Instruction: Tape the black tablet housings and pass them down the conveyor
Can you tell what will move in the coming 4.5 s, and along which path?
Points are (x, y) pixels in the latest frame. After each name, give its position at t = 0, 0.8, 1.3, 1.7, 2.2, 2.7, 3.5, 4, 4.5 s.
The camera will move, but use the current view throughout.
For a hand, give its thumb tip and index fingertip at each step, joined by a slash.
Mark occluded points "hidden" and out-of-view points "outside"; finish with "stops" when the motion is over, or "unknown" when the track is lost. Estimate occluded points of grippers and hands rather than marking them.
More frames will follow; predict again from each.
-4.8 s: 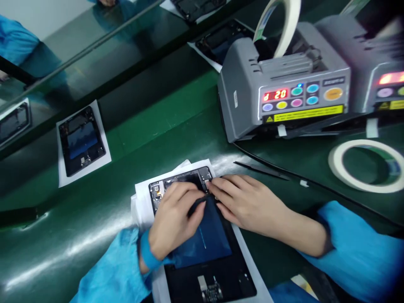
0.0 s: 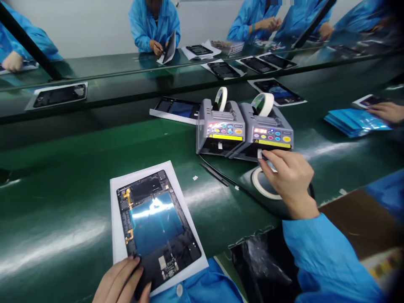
small piece of white tape: (260, 154) (179, 179) (128, 194) (129, 195) hidden hidden hidden hidden hidden
small piece of white tape: (220, 146) (220, 146) (220, 146) (220, 146) (220, 146) (220, 146) (168, 197) (168, 202) (169, 203)
right hand: (262, 161)/(262, 155) (135, 190)/(134, 189) (132, 193)/(129, 190) (131, 194)/(131, 193) (129, 201)/(129, 197) (227, 157)/(226, 151) (171, 193)/(168, 186) (170, 197)/(166, 185) (172, 197)/(166, 186)

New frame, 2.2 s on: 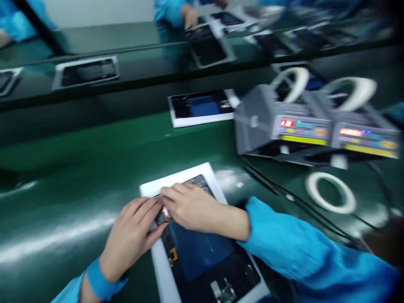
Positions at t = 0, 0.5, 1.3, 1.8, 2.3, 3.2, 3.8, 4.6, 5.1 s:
small piece of white tape: (285, 150) (285, 150) (216, 208) (216, 214) (217, 214) (217, 211) (218, 212) (216, 211) (218, 215)
left hand: (166, 221)/(165, 205) (171, 212)/(173, 200) (211, 208)/(204, 204) (212, 197)/(208, 197) (208, 195)/(206, 198) (215, 205)/(209, 199) (211, 199)/(206, 194) (210, 195)/(205, 197) (210, 196)/(206, 197)
right hand: (171, 213)/(168, 206) (303, 161)/(303, 152) (222, 203)/(215, 193) (219, 207)/(210, 190) (221, 207)/(211, 192) (222, 205)/(212, 192) (221, 204)/(212, 191) (220, 205)/(210, 189) (221, 207)/(211, 193)

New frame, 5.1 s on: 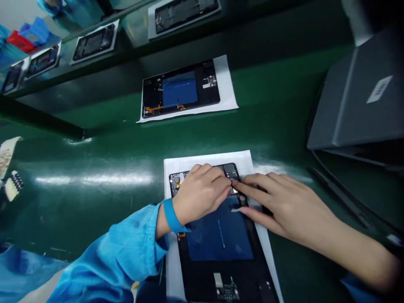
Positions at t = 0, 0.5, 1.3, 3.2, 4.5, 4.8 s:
black tablet housing on white paper: (181, 88) (181, 88) (181, 88) (229, 251) (215, 226) (215, 226)
small piece of white tape: (235, 210) (235, 175) hidden hidden hidden hidden
left hand: (231, 188)/(226, 187) (229, 183)/(228, 185) (228, 183)/(224, 188) (182, 296)/(186, 271) (230, 187)/(225, 184) (228, 181)/(228, 182)
right hand: (242, 203)/(234, 184) (243, 176)/(238, 170) (236, 179)/(233, 177) unknown

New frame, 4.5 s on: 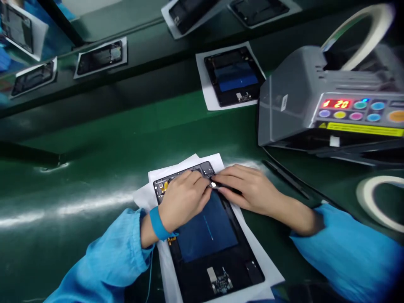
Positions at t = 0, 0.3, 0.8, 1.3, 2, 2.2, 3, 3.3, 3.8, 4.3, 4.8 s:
left hand: (211, 189)/(207, 188) (209, 184)/(209, 185) (208, 184)/(208, 187) (208, 184)/(207, 188) (207, 183)/(208, 187) (207, 183)/(208, 187) (208, 186)/(204, 190) (207, 186)/(204, 190) (206, 183)/(206, 186) (211, 179)/(208, 180) (217, 177)/(211, 178)
right hand: (220, 188)/(213, 181) (217, 193)/(211, 180) (218, 197)/(213, 182) (217, 175)/(211, 172) (216, 175)/(213, 173) (215, 174)/(213, 174) (214, 181)/(211, 181) (218, 189)/(209, 180) (217, 187)/(210, 180) (355, 211)/(357, 196) outside

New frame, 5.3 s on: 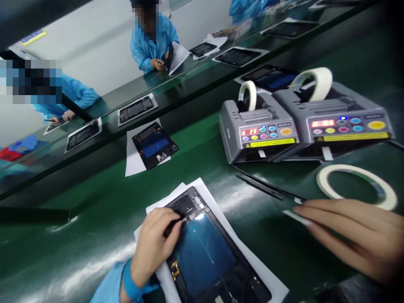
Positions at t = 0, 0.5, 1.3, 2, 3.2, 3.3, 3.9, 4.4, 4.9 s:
small piece of white tape: (297, 217) (174, 218) (155, 236) stops
left hand: (177, 222)/(180, 220) (161, 231)/(164, 230) (163, 253)/(166, 240) stops
right hand: (292, 221)/(277, 213) (179, 219)/(178, 220) (168, 231)/(163, 230) (164, 234)/(158, 234) stops

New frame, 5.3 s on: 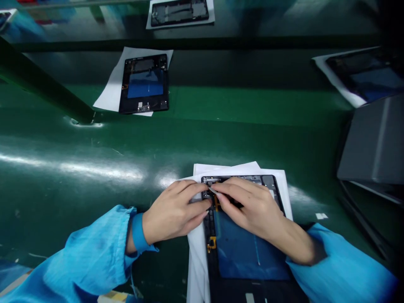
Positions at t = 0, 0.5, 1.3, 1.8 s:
small piece of white tape: (213, 189) (215, 190) (217, 182) hidden
right hand: (222, 194)/(212, 190) (222, 192)/(215, 188) (223, 186)/(218, 182) (222, 190)/(213, 182)

